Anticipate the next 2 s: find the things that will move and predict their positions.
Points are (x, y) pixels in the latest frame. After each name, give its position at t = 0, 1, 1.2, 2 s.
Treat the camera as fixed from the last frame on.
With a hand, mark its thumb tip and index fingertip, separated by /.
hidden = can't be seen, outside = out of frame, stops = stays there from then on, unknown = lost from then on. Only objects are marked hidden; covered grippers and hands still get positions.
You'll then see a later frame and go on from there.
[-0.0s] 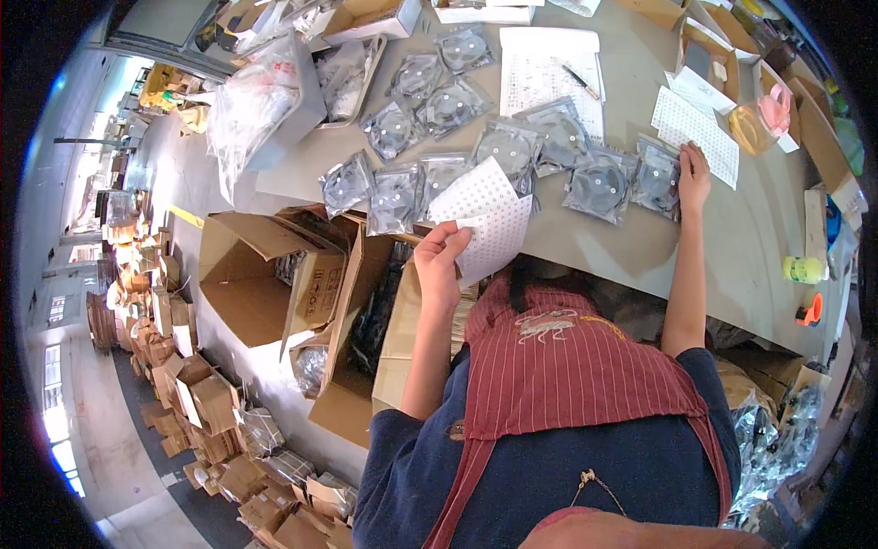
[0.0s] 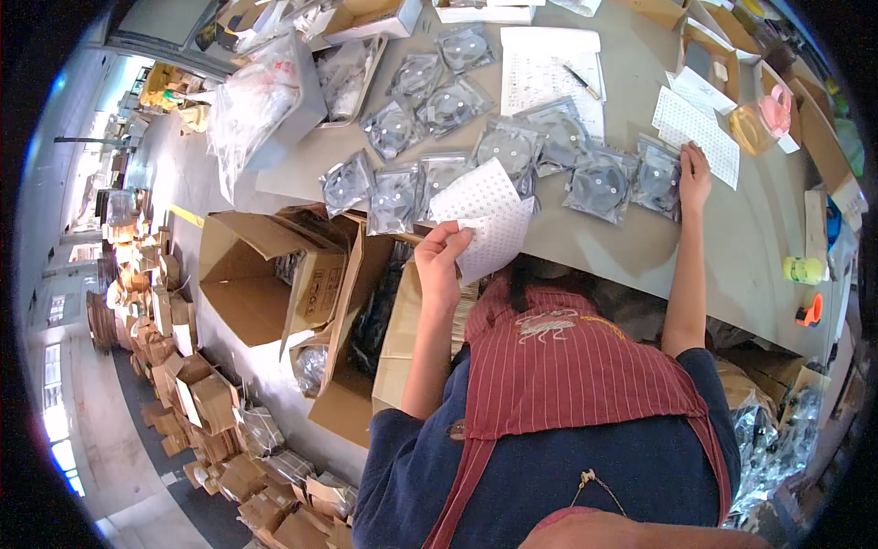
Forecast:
white sticker label sheets: (483, 220) (533, 216) (532, 209) (513, 218)
left hand: (466, 232)/(466, 224) (454, 217)/(459, 186) (453, 217)/(462, 198) (473, 213)/(480, 202)
right hand: (685, 152)/(685, 145) (576, 241)/(571, 213) (573, 245)/(571, 210) (547, 254)/(541, 239)

